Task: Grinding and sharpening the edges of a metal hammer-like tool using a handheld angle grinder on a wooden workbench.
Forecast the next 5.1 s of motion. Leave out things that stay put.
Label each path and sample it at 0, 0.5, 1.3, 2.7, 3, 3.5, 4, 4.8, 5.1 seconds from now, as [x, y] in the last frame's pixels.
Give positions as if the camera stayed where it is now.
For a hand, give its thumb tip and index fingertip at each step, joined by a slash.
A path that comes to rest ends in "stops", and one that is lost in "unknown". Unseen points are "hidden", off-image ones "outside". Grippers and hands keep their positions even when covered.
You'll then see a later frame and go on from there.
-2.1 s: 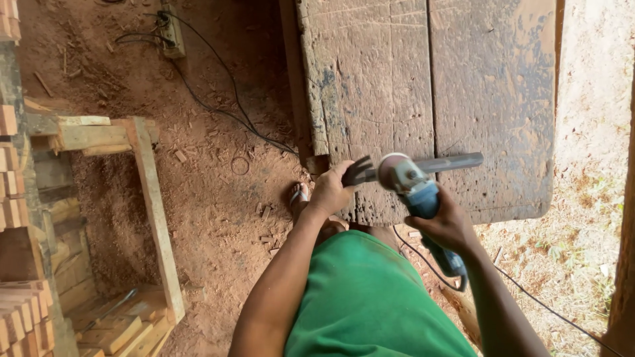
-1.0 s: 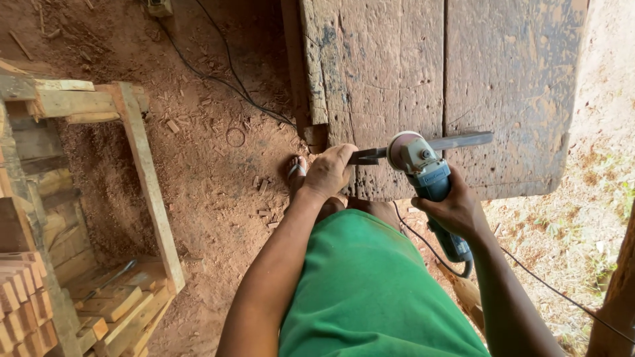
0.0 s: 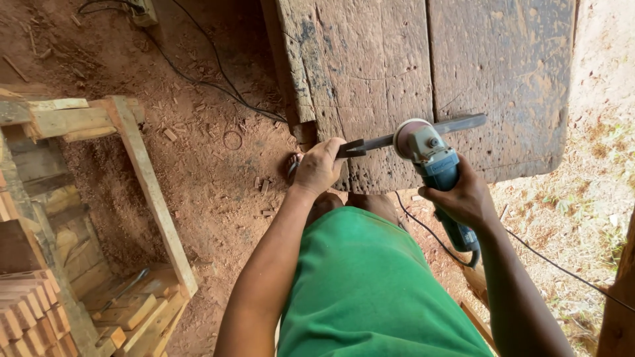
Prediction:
dark claw hammer: [407, 137] [407, 134] [395, 125] [403, 134] [401, 134] [407, 133] [397, 119] [400, 115] [399, 114]
blue corded angle grinder: [442, 178] [413, 180] [493, 200] [457, 172] [439, 170] [406, 174] [463, 184] [454, 182] [448, 157]
left hand: [345, 158]/[344, 145] [343, 156]/[344, 144] [331, 145]/[325, 111] [336, 152]/[336, 143] [338, 151]/[339, 142] [340, 153]/[341, 143] [334, 135]/[328, 100] [343, 139]/[320, 109] [345, 157]/[322, 107]
right hand: [415, 194]/[438, 158] [394, 198]/[414, 156] [472, 204]/[495, 184] [424, 183]/[452, 162] [408, 184]/[435, 157] [384, 191]/[408, 153] [443, 196]/[461, 172] [423, 188]/[449, 173] [415, 168]/[446, 145]

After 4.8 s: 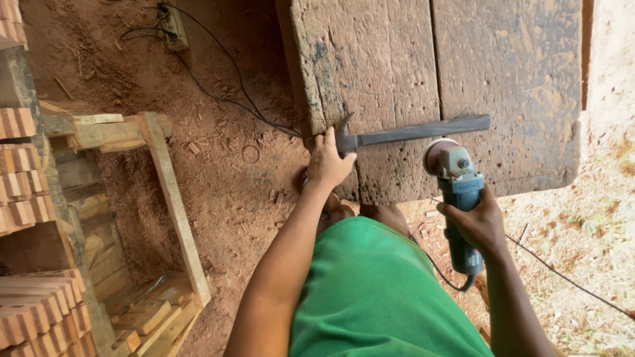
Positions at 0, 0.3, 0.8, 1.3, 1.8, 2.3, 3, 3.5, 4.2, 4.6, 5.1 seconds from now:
blue corded angle grinder: [461, 199] [456, 174] [439, 170] [413, 167] [416, 167] [402, 176] [396, 178] [414, 183] [405, 179] [397, 178] [406, 187]
left hand: [352, 155]/[331, 127] [354, 173]/[333, 125] [354, 171]/[339, 126] [356, 171]/[342, 126] [357, 172]/[343, 127] [359, 174]/[344, 128] stops
right hand: [430, 205]/[457, 191] [422, 184]/[454, 163] [409, 180]/[437, 156] [383, 177]/[415, 147] [383, 177]/[414, 155] [374, 188]/[407, 156] [370, 187]/[405, 157] [383, 189]/[417, 168] [375, 186]/[412, 161] [370, 185]/[407, 156] [375, 194]/[410, 171]

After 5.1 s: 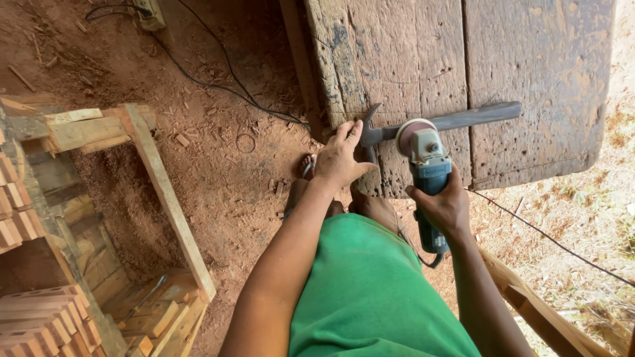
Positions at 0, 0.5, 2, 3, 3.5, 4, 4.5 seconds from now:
dark claw hammer: [438, 124] [435, 124] [428, 127] [430, 125] [427, 128] [430, 128] [423, 129]
blue corded angle grinder: [431, 180] [422, 174] [481, 172] [420, 175] [410, 174] [425, 176] [470, 172]
left hand: [377, 169]/[360, 122] [376, 169]/[360, 122] [366, 172]/[352, 124] [368, 172]/[354, 126] [368, 173]/[353, 126] [364, 175]/[350, 127] [364, 175]/[347, 126]
right hand: [399, 189]/[434, 163] [394, 182]/[431, 153] [445, 170]/[478, 162] [388, 182]/[423, 155] [383, 185]/[418, 153] [399, 182]/[433, 152] [437, 173]/[472, 155]

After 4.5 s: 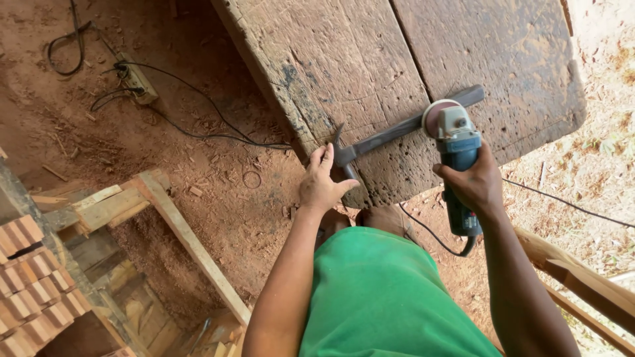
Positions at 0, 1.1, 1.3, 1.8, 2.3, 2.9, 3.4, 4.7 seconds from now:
blue corded angle grinder: [458, 161] [403, 175] [420, 167] [458, 157] [413, 166] [431, 161] [481, 145] [530, 180]
left hand: [358, 185]/[331, 143] [359, 187]/[331, 145] [357, 185]/[331, 145] [355, 186]/[329, 144] [359, 180]/[334, 140] [358, 183]/[332, 142] [358, 183]/[331, 142] [363, 163]/[357, 151]
right hand: [425, 169]/[458, 142] [384, 191]/[406, 151] [399, 183]/[423, 145] [424, 168]/[454, 143] [391, 183]/[415, 143] [409, 176]/[436, 138] [450, 158]/[477, 131] [506, 189]/[526, 167]

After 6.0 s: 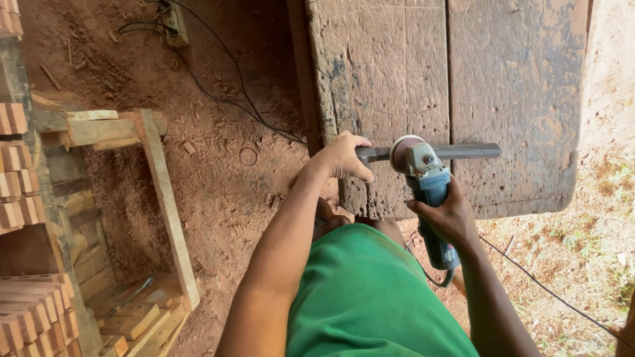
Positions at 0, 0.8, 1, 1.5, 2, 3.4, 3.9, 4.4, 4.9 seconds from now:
blue corded angle grinder: [431, 194] [423, 194] [426, 195] [423, 195] [436, 196] [415, 192] [433, 192] [474, 199] [409, 192]
left hand: [374, 184]/[373, 151] [374, 185]/[373, 151] [374, 186]/[373, 151] [374, 187]/[373, 152] [369, 186]/[367, 151] [364, 186]/[365, 155] [364, 188]/[363, 153] [362, 191]/[361, 155] [354, 186]/[354, 154]
right hand: [400, 206]/[428, 179] [394, 208]/[421, 179] [397, 207]/[425, 178] [394, 209]/[420, 177] [410, 206]/[438, 178] [393, 204]/[422, 168] [408, 203]/[437, 171] [439, 201]/[467, 184] [391, 204]/[415, 171]

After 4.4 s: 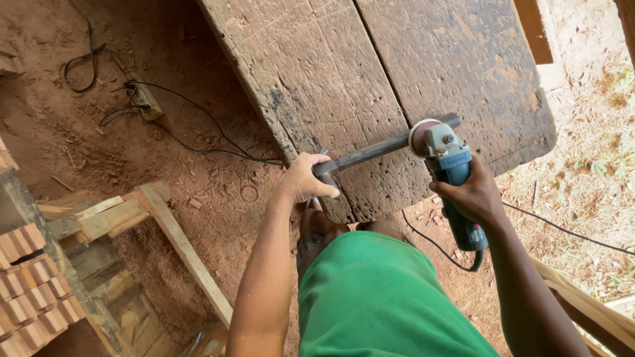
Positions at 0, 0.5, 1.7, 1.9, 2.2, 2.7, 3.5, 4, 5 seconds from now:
dark claw hammer: [383, 147] [385, 147] [389, 158] [391, 157] [393, 156] [386, 151] [392, 147] stops
blue corded angle grinder: [454, 176] [389, 189] [498, 195] [499, 198] [493, 201] [464, 198] [435, 180] [408, 185] [400, 186]
left hand: [343, 203]/[336, 166] [338, 198]/[331, 165] [334, 204]/[332, 175] [335, 204]/[334, 174] [343, 207]/[338, 173] [337, 178]/[342, 167] stops
right hand: [419, 189]/[445, 161] [373, 207]/[390, 165] [478, 199]/[497, 179] [479, 202]/[498, 185] [475, 207]/[495, 189] [447, 208]/[462, 185] [404, 197]/[429, 175] [386, 209]/[403, 174] [376, 211]/[392, 173]

